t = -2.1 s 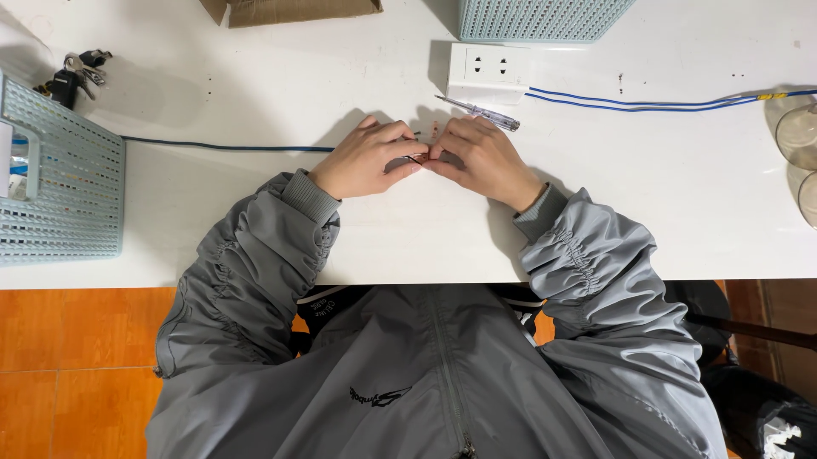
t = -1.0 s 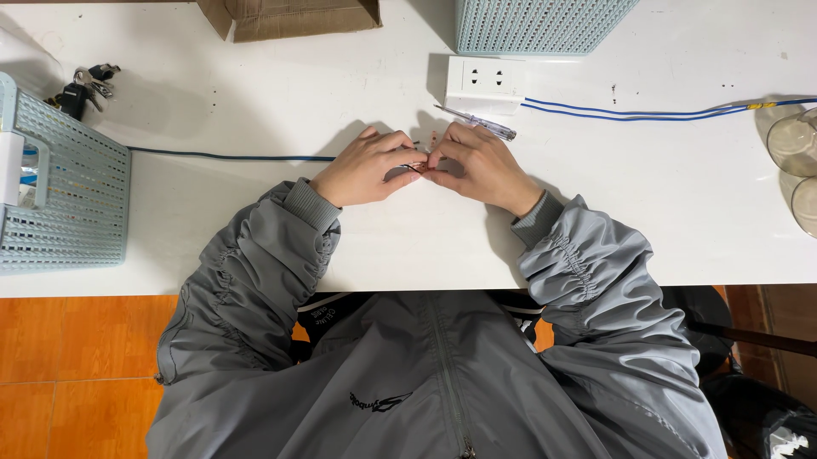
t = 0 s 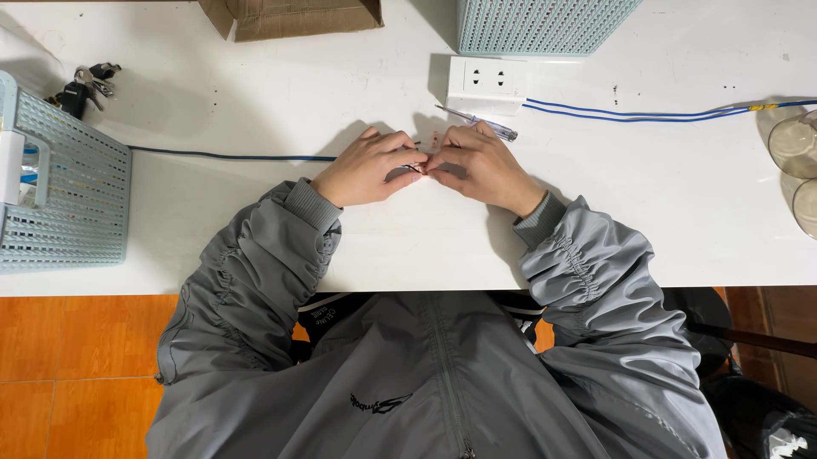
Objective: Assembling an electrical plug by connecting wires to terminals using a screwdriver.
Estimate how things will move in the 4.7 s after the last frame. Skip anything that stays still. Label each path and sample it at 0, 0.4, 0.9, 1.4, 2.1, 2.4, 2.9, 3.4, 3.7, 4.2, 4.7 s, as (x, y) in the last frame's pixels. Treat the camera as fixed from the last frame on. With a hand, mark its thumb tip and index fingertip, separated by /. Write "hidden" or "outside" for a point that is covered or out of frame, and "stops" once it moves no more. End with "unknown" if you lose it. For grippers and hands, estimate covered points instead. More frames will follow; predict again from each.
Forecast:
clear-handled tester screwdriver: (480, 122) (480, 122) (480, 122) (477, 116) (479, 103) (490, 105) (459, 128) (454, 130) (451, 134) stops
left hand: (417, 177)/(419, 166) (417, 176)/(419, 167) (417, 177)/(421, 167) (411, 136)/(414, 114) (427, 158)/(427, 140) (427, 173)/(429, 160) (429, 176)/(419, 165) stops
right hand: (430, 174)/(433, 169) (429, 173)/(435, 167) (429, 174)/(437, 166) (487, 124)/(485, 107) (487, 113)/(490, 104) (477, 107)/(484, 101) (463, 130)/(466, 89) (462, 133)/(458, 95) (449, 141)/(454, 102) (441, 148)/(444, 118) (442, 144)/(451, 108)

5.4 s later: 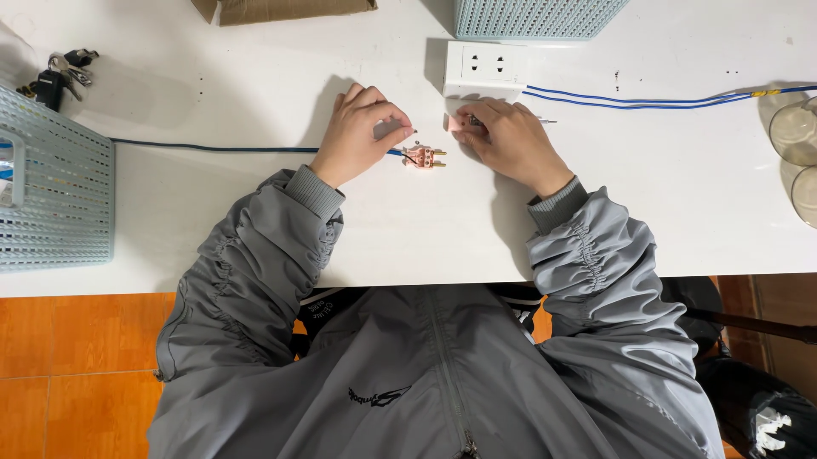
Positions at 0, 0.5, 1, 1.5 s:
clear-handled tester screwdriver: (502, 121) (498, 115) (493, 119) (472, 140)
pink plug cover: (456, 122) (456, 117) (450, 120) (424, 158)
right hand: (466, 138)/(464, 115) (453, 131)/(462, 107) (447, 135)/(454, 112) (423, 171)/(425, 151)

